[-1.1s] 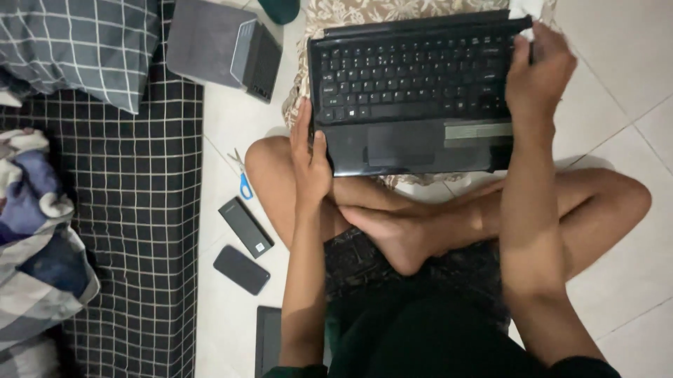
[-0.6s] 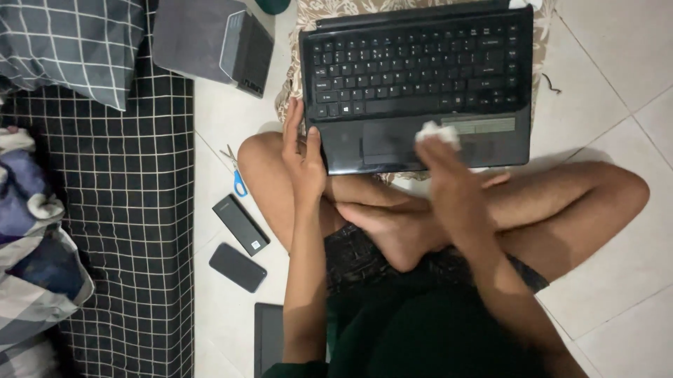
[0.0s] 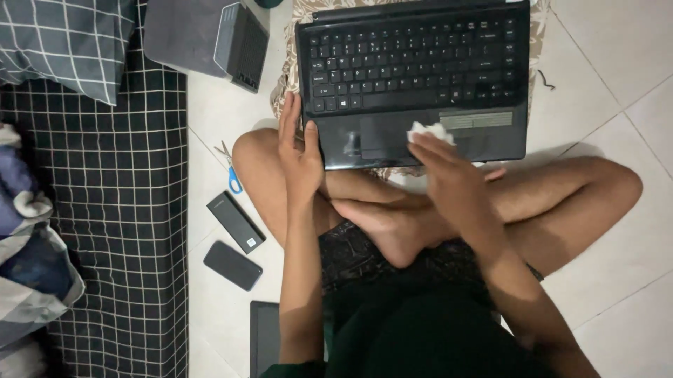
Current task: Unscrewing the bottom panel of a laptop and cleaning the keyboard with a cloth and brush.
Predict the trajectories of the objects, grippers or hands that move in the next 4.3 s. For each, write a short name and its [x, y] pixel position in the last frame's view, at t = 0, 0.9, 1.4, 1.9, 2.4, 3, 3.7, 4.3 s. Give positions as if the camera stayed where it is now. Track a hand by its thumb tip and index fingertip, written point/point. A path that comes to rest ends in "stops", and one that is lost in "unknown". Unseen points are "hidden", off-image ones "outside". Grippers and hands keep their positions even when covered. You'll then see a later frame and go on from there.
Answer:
crumpled white cleaning tissue: [430, 134] [573, 153] [576, 108] [545, 117] [545, 117] hidden hidden hidden
small orange-handled brush: hidden hidden hidden hidden [488, 160] [482, 110] [530, 44] [514, 43]
left hand: [312, 125]/[299, 95] [491, 189]/[512, 159] [349, 3]/[361, 3] outside [464, 193]/[461, 156] [400, 145]/[403, 120] [450, 132]/[443, 87] [452, 130]/[445, 86]
right hand: [426, 165]/[407, 149] [587, 161]/[601, 154] [577, 112]/[579, 96] [566, 120]/[582, 105] [466, 149]/[475, 161] [489, 99]/[479, 104] [517, 43]/[507, 57] [502, 44]/[491, 66]

